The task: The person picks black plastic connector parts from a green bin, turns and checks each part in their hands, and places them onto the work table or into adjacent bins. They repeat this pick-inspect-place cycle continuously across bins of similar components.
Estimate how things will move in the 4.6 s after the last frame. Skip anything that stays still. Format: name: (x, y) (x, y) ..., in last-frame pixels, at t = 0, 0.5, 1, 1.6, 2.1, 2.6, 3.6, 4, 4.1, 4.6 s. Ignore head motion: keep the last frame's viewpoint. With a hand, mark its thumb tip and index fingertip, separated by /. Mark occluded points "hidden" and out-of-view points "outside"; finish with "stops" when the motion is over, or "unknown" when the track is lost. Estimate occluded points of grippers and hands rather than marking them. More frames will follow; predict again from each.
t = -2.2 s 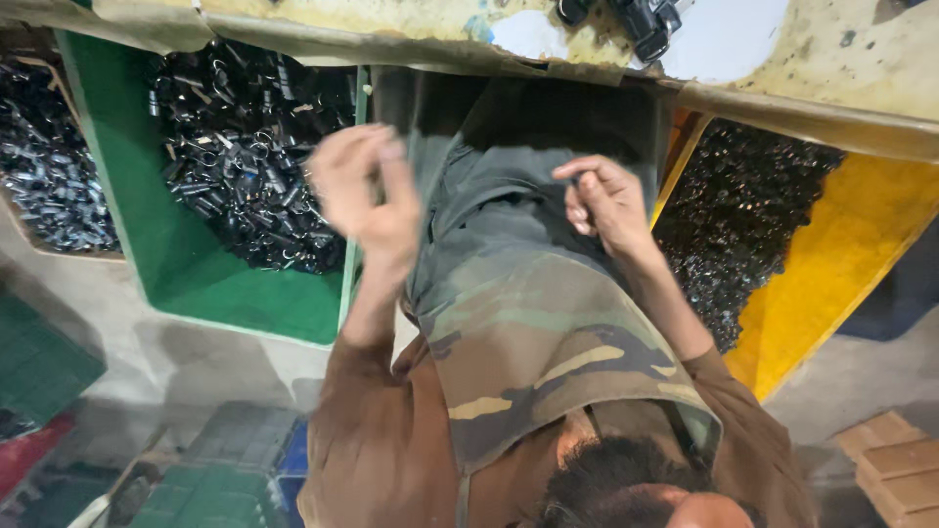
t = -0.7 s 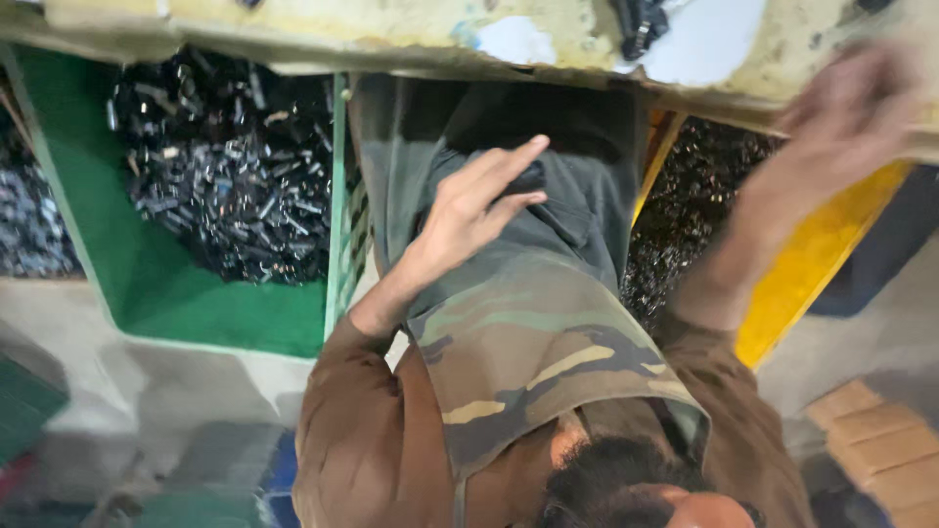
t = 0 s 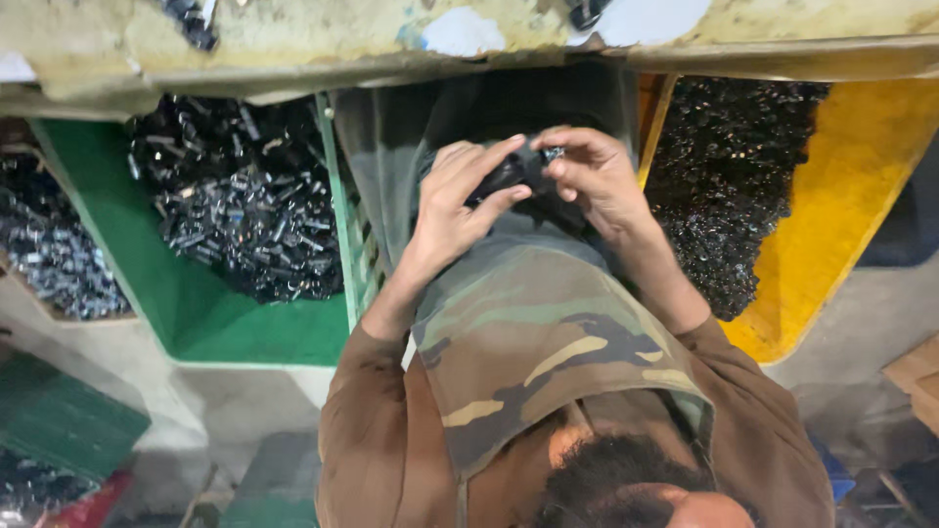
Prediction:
black cylindrical lock housing: (506, 173) (512, 174) (481, 181) (497, 190) (507, 170) (465, 185) (505, 134) (568, 131) (564, 192) (515, 165)
handful of small black connector inserts: hidden hidden hidden hidden hidden hidden (708, 128) (718, 144) (649, 159) (559, 149)
left hand: (525, 195)/(515, 141) (519, 197)/(516, 138) (515, 189)/(507, 138) (528, 192)/(518, 142) (533, 175)/(523, 123) (511, 183)/(506, 139) (552, 150)/(556, 91) (578, 167)/(604, 111) (568, 221)/(588, 167) (514, 189)/(499, 130)

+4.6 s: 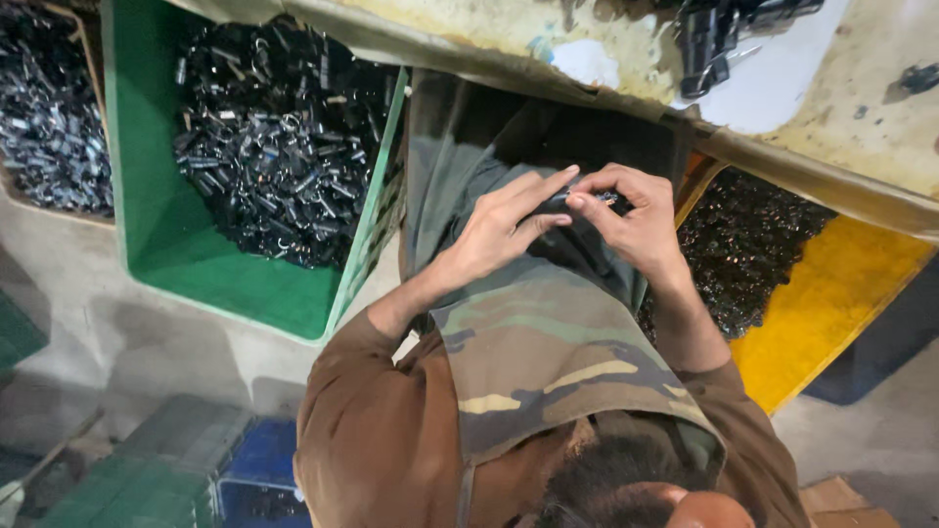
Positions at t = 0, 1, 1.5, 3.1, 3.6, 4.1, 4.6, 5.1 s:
black cylindrical lock housing: (555, 202) (356, 95) hidden hidden hidden hidden hidden hidden
handful of small black connector inserts: (610, 201) (618, 213) (626, 227) (634, 215) (600, 200) (618, 219) (614, 229) (612, 228)
left hand: (560, 222)/(570, 165) (359, 93)/(337, 75) unknown
right hand: (577, 197)/(582, 186) (643, 174)/(606, 179) (638, 205)/(622, 185) (664, 178)/(651, 178) (615, 167)/(582, 146) (636, 201)/(608, 184) (634, 208)/(606, 192) (628, 216)/(615, 206)

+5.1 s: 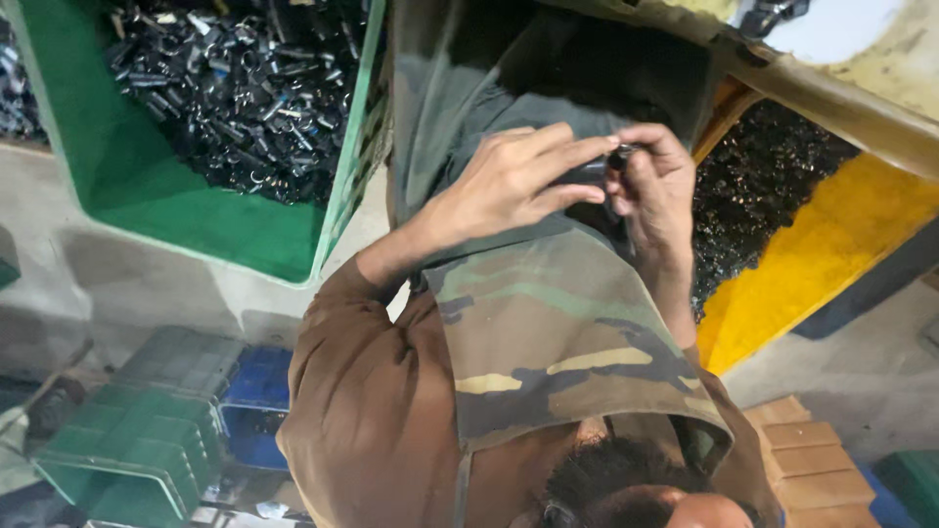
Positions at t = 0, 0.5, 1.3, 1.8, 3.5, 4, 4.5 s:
black cylindrical lock housing: (582, 173) (565, 165) hidden hidden hidden hidden hidden
black cylindrical lock housing: hidden hidden hidden hidden hidden (532, 95) (574, 166)
handful of small black connector inserts: (621, 169) (623, 173) (630, 145) (602, 151) (616, 158) (616, 172) (607, 169)
left hand: (585, 195)/(606, 136) (561, 183)/(585, 119) unknown
right hand: (641, 156)/(626, 142) (599, 160)/(604, 149) (650, 127)/(617, 106) (606, 155)/(605, 134) (640, 148)/(617, 132) (626, 168)/(612, 150) (594, 162)/(601, 147)

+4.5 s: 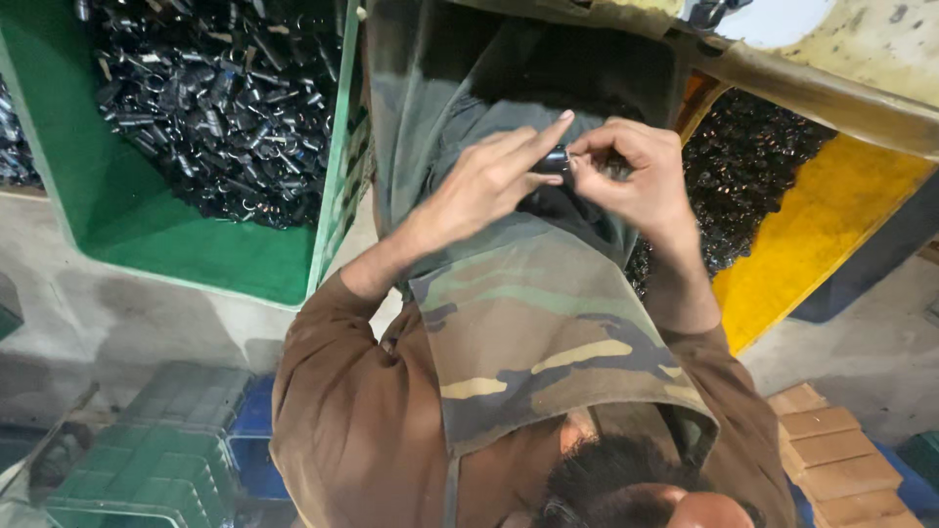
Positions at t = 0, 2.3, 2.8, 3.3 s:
left hand: (549, 177)/(566, 105) (560, 204)/(582, 158) (566, 194)/(584, 148) (572, 191)/(588, 145)
right hand: (569, 157)/(573, 142) (820, 228)/(837, 251) unknown

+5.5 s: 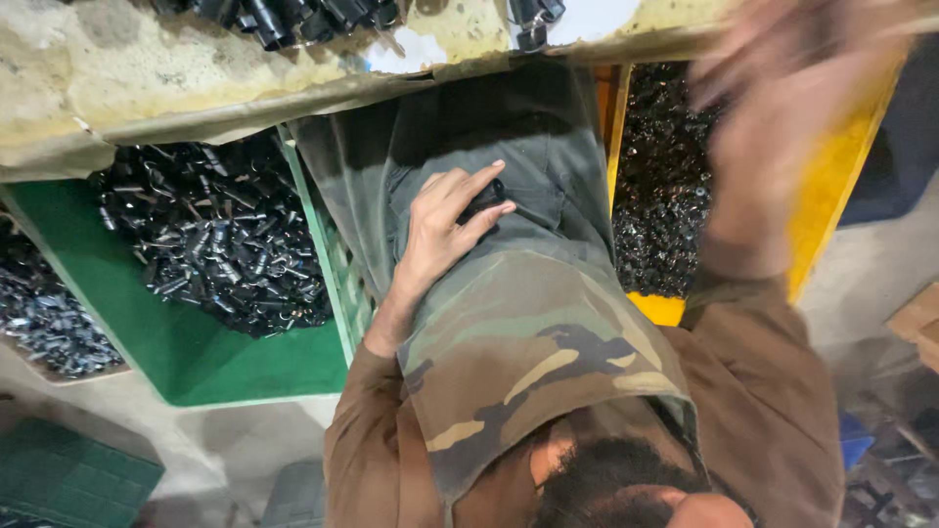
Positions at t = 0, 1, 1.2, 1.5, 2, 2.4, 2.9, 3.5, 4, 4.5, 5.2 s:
black cylindrical lock housing: (486, 195) (468, 184) (465, 182) (453, 175) (467, 183) (491, 185) (491, 191) (293, 202) hidden hidden hidden
handful of small black connector inserts: (814, 37) (536, 168) (542, 150) (547, 149) (546, 160) (549, 169) (544, 171) (523, 147) (553, 165) (545, 179) (541, 170)
left hand: (509, 214)/(497, 165) (494, 201)/(475, 153) (490, 197)/(470, 149) (479, 186)/(457, 140) (490, 196)/(474, 146) (502, 201)/(488, 139) (504, 209)/(486, 145) (302, 173)/(275, 154) unknown
right hand: (673, 55)/(681, 42) (524, 151)/(514, 135) (525, 156)/(521, 128) (528, 159)/(532, 128) (540, 154)/(534, 134) (517, 157)/(526, 161) (512, 182)/(510, 169) (527, 111)/(499, 112) (552, 147)/(540, 124) (533, 164)/(527, 156) (509, 173)/(503, 159)

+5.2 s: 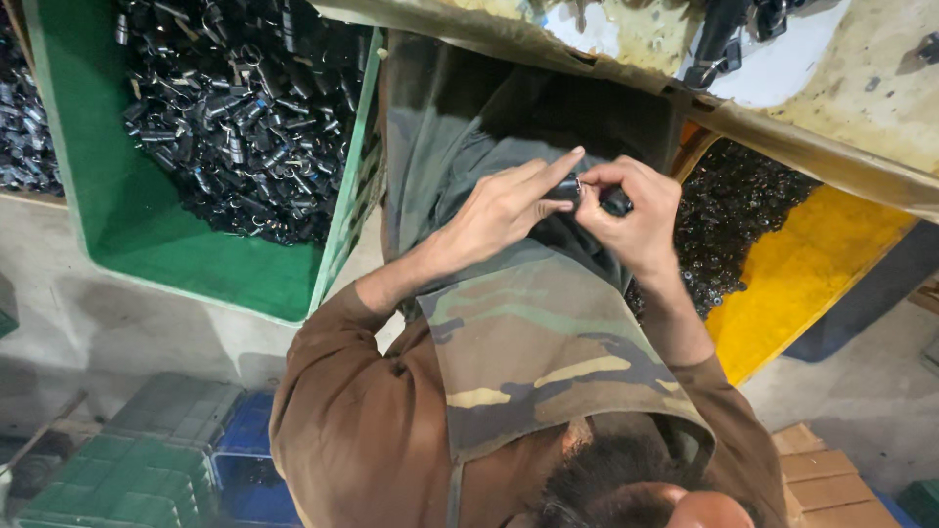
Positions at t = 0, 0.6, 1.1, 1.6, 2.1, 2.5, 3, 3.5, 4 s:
black cylindrical lock housing: (562, 191) (277, 62) hidden hidden hidden hidden hidden hidden hidden
black cylindrical lock housing: hidden hidden hidden hidden (553, 177) (551, 201) hidden hidden hidden
handful of small black connector inserts: (613, 201) (601, 173) (601, 205) (593, 199) (611, 187) (606, 207) (590, 199) (598, 201) (600, 210)
left hand: (560, 210)/(577, 147) (349, 96)/(322, 71) unknown
right hand: (582, 190)/(585, 175) (637, 134)/(594, 128) (615, 174)/(604, 147) (609, 175)/(591, 155) (577, 179)/(583, 167) (574, 198)/(575, 192) (590, 184)/(586, 159) (613, 189)/(593, 180) (609, 194)/(610, 195)

